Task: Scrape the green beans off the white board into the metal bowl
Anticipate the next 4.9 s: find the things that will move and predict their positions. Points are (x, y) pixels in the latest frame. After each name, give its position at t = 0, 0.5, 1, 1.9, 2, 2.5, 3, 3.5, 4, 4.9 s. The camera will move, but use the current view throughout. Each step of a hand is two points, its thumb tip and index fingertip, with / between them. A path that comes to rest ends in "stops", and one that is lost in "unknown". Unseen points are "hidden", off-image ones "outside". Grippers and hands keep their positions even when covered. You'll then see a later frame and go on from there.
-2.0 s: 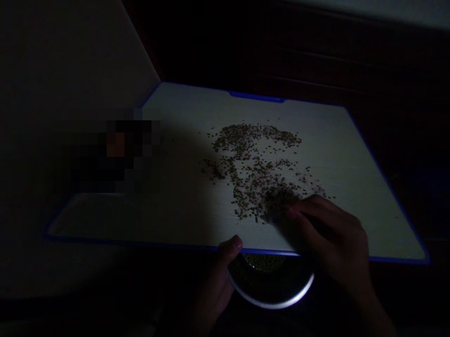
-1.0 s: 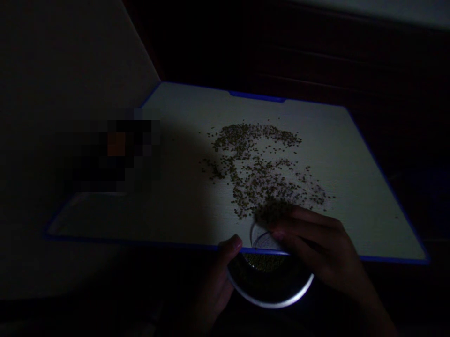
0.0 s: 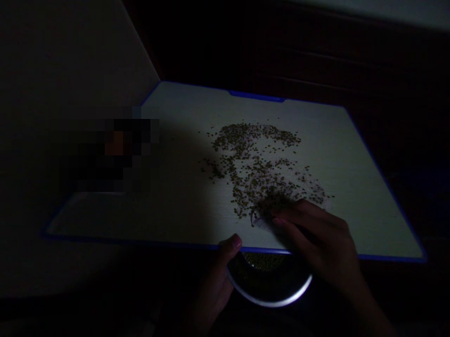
small clear plastic scraper: (266, 215) (258, 233) (264, 223) (268, 207) (267, 216) (261, 232) (258, 225) (252, 232) (271, 235) (257, 233)
left hand: (238, 236)/(237, 230) (239, 234)/(248, 227) (239, 237)/(243, 235) (239, 236)/(245, 231) (240, 237)/(244, 233) (238, 235)/(241, 233) (236, 236)/(241, 229) (239, 234)/(243, 233) (237, 237)/(242, 236) (240, 236)/(245, 231)
right hand: (281, 222)/(272, 219) (271, 239)/(262, 236) (280, 224)/(273, 225) (280, 213)/(272, 212) (279, 218)/(272, 217) (276, 233)/(267, 237) (276, 233)/(266, 235) (268, 240)/(259, 239) (295, 249)/(287, 249) (280, 246)/(270, 246)

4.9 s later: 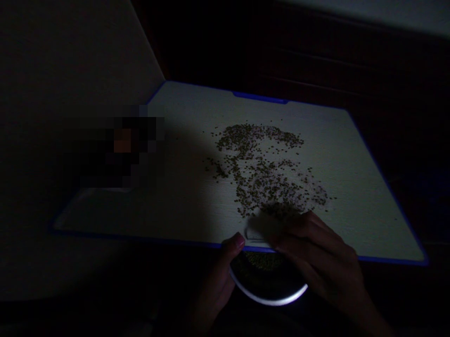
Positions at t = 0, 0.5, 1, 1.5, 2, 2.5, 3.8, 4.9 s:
round metal bowl: (271, 273) (270, 273) (270, 273) (271, 274) (272, 274) (270, 274) (260, 265) (261, 268)
small clear plastic scraper: (261, 231) (266, 210) (261, 231) (274, 233) (311, 210) (310, 200) (326, 199) (334, 199)
left hand: (242, 235)/(247, 230) (239, 235)/(242, 225) (241, 234)/(249, 230) (242, 233)/(245, 232) (241, 234)/(242, 231) (239, 234)/(239, 226) (235, 233)/(233, 224) (238, 232)/(236, 222)
right hand: (283, 245)/(273, 245) (281, 221)/(270, 217) (282, 244)/(272, 242) (303, 245)/(293, 244) (326, 214)/(319, 212) (324, 212)/(321, 200) (340, 207)/(345, 192) (353, 206)/(349, 200)

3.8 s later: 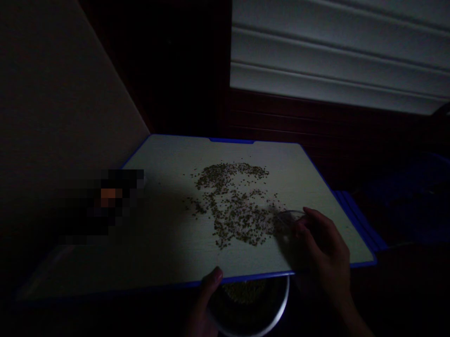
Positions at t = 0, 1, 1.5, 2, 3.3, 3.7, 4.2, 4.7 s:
small clear plastic scraper: (290, 220) (295, 220) (288, 222) (287, 223) (288, 225) (287, 224) (287, 226) (282, 238)
right hand: (299, 226)/(303, 212) (308, 223)/(306, 218) (300, 232)/(292, 227) (300, 235)/(291, 228) (302, 236)/(293, 228) (302, 235)/(294, 228) (303, 240)/(295, 232) (297, 250)/(288, 241)

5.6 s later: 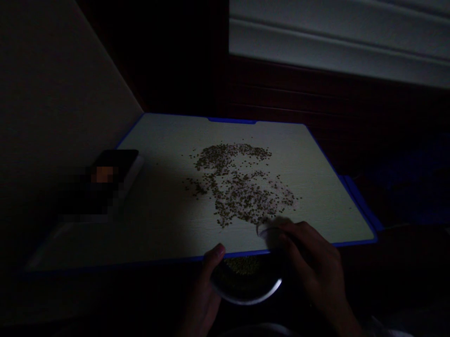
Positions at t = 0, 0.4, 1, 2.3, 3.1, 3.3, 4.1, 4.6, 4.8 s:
small clear plastic scraper: (270, 230) (261, 233) (282, 215) (276, 220) (262, 232) (259, 233) (279, 220) (283, 208) (279, 208)
right hand: (284, 240)/(275, 233) (277, 246)/(267, 238) (301, 224)/(292, 216) (292, 233)/(282, 225) (279, 242)/(269, 237) (277, 244)/(266, 239) (294, 233)/(286, 225) (297, 219)/(289, 212) (295, 220)/(286, 212)

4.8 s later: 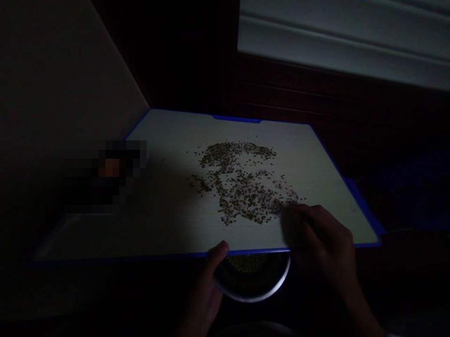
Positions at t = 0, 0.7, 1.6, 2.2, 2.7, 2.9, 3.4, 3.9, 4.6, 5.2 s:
small clear plastic scraper: (283, 208) (287, 219) (259, 234) (270, 225) (288, 212) (283, 208) (280, 219) (268, 227) (253, 236) (277, 221)
left hand: (228, 242)/(226, 241) (225, 243)/(220, 234) (227, 241)/(227, 242) stops
right hand: (299, 220)/(291, 212) (305, 231)/(294, 222) (277, 246)/(266, 240) (285, 238)/(276, 230) (301, 222)/(293, 213) (297, 223)/(288, 214) (296, 231)/(287, 222) (287, 238)/(275, 230) (272, 247)/(260, 240) (293, 232)/(283, 223)

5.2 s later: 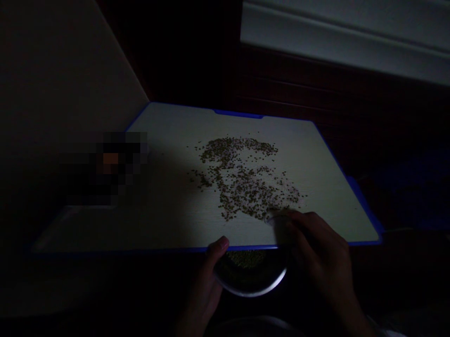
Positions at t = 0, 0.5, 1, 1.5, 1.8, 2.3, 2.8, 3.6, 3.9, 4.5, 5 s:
small clear plastic scraper: (278, 217) (285, 209) (278, 212) (280, 213) (277, 216) (257, 227) (248, 233) (279, 205) (273, 211) (275, 222) (273, 217)
left hand: (227, 236)/(229, 237) (227, 236)/(229, 236) (229, 237)/(227, 236) (226, 236)/(225, 233) (226, 237)/(225, 235) (227, 237)/(229, 237) (229, 237)/(229, 240) (227, 237)/(229, 237) (227, 236)/(227, 237) (225, 239)/(221, 231) (227, 237)/(222, 225)
right hand: (294, 229)/(284, 219) (298, 220)/(290, 211) (295, 225)/(285, 216) (295, 227)/(285, 217) (293, 228)/(282, 220) (274, 240)/(264, 232) (267, 244)/(254, 236) (290, 216)/(282, 207) (289, 223)/(278, 213) (295, 235)/(286, 228) (292, 230)/(282, 222)

